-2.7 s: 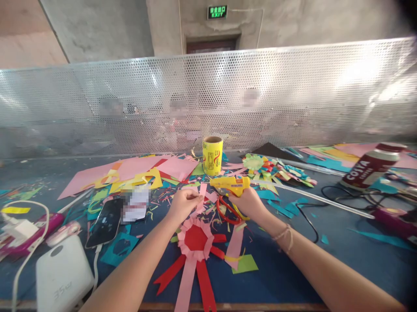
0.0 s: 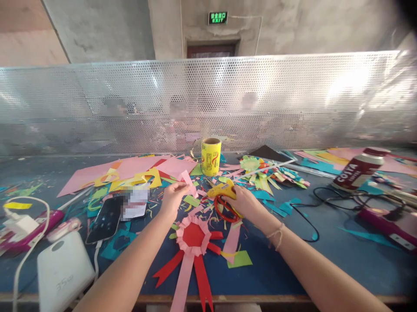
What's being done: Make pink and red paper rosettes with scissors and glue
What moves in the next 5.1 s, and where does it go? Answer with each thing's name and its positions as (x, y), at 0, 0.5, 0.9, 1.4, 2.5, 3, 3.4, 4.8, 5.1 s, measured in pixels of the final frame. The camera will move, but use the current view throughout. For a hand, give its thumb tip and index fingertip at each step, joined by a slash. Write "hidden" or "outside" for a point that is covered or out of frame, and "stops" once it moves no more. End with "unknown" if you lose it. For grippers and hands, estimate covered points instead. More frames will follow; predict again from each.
small pink paper strip: (188, 183) (200, 190) (207, 194) (207, 197) (208, 194) (210, 194) (213, 192) (216, 198) (215, 198)
left hand: (193, 185)/(190, 186) (205, 193)/(200, 193) (211, 201)/(207, 201) (210, 202)/(208, 199) (213, 201)/(209, 201) (212, 199)/(211, 201) (215, 203)/(209, 200) (217, 204)/(213, 205) (217, 204)/(213, 205)
right hand: (225, 196)/(230, 194) (209, 197)/(208, 195) (208, 198)/(210, 199) (209, 200)/(210, 196) (208, 201)/(210, 195) (210, 198)/(211, 196) (212, 195)/(215, 195) (216, 192)/(220, 194) (216, 192)/(219, 194)

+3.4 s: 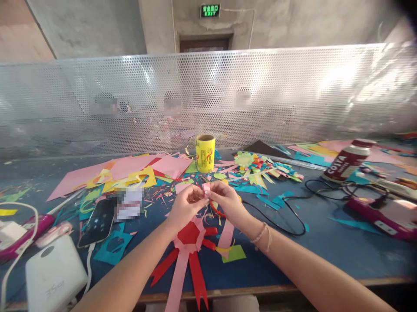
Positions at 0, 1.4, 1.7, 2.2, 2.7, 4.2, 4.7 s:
small pink paper strip: (207, 189) (209, 194) (209, 194) (209, 194) (191, 182) (198, 187) (196, 187)
left hand: (208, 199)/(203, 197) (210, 201)/(207, 202) (210, 201)/(207, 202) (210, 201)/(207, 202) (192, 188)/(189, 191) (197, 193)/(195, 196) (197, 192)/(195, 195)
right hand: (205, 192)/(209, 192) (209, 188)/(213, 191) (209, 189)/(213, 191) (208, 190)/(211, 189) (218, 194)/(227, 192) (222, 185)/(228, 183) (224, 184)/(229, 182)

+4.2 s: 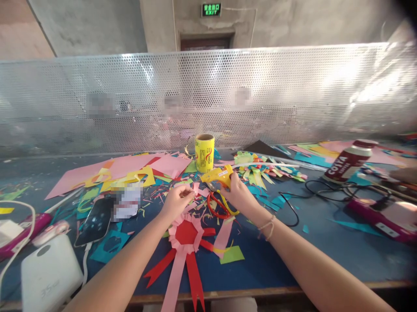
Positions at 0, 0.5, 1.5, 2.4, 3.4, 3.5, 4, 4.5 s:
yellow hot glue gun: (220, 176) (220, 176) (234, 181) (243, 185) stops
pink and red paper rosette: (185, 234) (185, 234) (185, 234) (185, 234) (185, 232) (186, 229) (196, 217) (197, 219)
small pink paper strip: (196, 187) (195, 187) (194, 183) (203, 187) (211, 187) (211, 187) (205, 193) (203, 195)
left hand: (196, 193)/(194, 196) (195, 192)/(193, 195) (194, 190)/(192, 190) (204, 195)/(202, 197) (181, 216)/(182, 211) (183, 214)/(185, 209) (194, 203)/(194, 200) (199, 205)/(197, 199)
right hand: (221, 185)/(227, 183) (223, 184)/(228, 182) (230, 183)/(235, 182) (204, 190)/(207, 190) (211, 189)/(215, 189) (211, 189)/(215, 189) (211, 197)/(208, 199) (205, 199)/(204, 199)

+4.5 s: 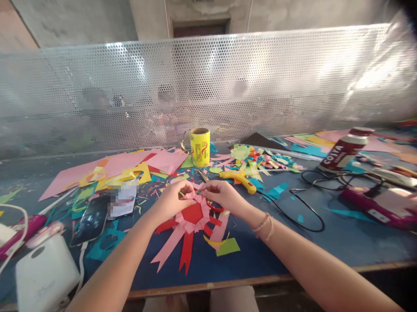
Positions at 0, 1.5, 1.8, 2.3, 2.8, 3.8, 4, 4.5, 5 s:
pink and red paper rosette: (192, 214) (197, 210) (197, 211) (197, 210) (197, 211) (197, 192) stops
small pink paper strip: (199, 190) (201, 188) (201, 187) (201, 187) (202, 186) (208, 204) (208, 205) (209, 209) (211, 208)
left hand: (195, 200)/(193, 195) (197, 196)/(193, 193) (198, 196)/(197, 194) (198, 196)/(196, 195) (196, 196)/(195, 195) (193, 207)/(198, 210) (194, 205)/(199, 211) stops
right hand: (200, 193)/(200, 194) (201, 188)/(202, 193) (200, 190)/(201, 190) (200, 189)/(205, 192) (202, 188)/(207, 190) (213, 209)/(206, 210) (213, 209)/(205, 210) (214, 209)/(207, 211) (213, 208)/(206, 205)

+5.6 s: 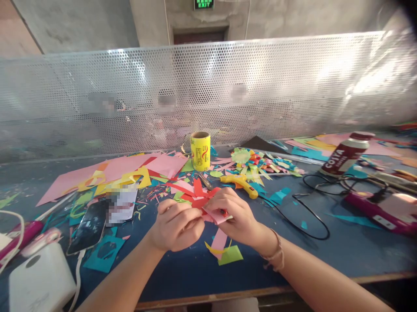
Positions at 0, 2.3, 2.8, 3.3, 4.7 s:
pink and red paper rosette: (198, 203) (180, 213) stops
left hand: (196, 215)/(202, 223) (186, 190)/(193, 186) (226, 270)/(213, 283) (234, 268)/(211, 291) (178, 183)/(184, 174)
right hand: (211, 213)/(207, 212) (205, 238)/(191, 215) outside/(185, 309) unknown

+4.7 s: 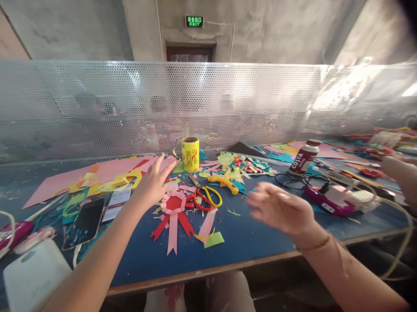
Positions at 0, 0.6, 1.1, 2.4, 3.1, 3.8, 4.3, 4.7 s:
yellow hot glue gun: (223, 181) (223, 181) (223, 181) hidden (202, 168) (200, 169) (200, 169) (203, 167)
left hand: (171, 180)/(176, 173) (177, 196)/(180, 199) (173, 188)/(177, 183) (179, 184)/(177, 185) (181, 187)/(179, 189) (181, 187)/(178, 189) (180, 186)/(177, 188) (172, 180)/(171, 182)
right hand: (247, 201)/(236, 210) (194, 190)/(194, 188) (196, 179)/(192, 181) unknown

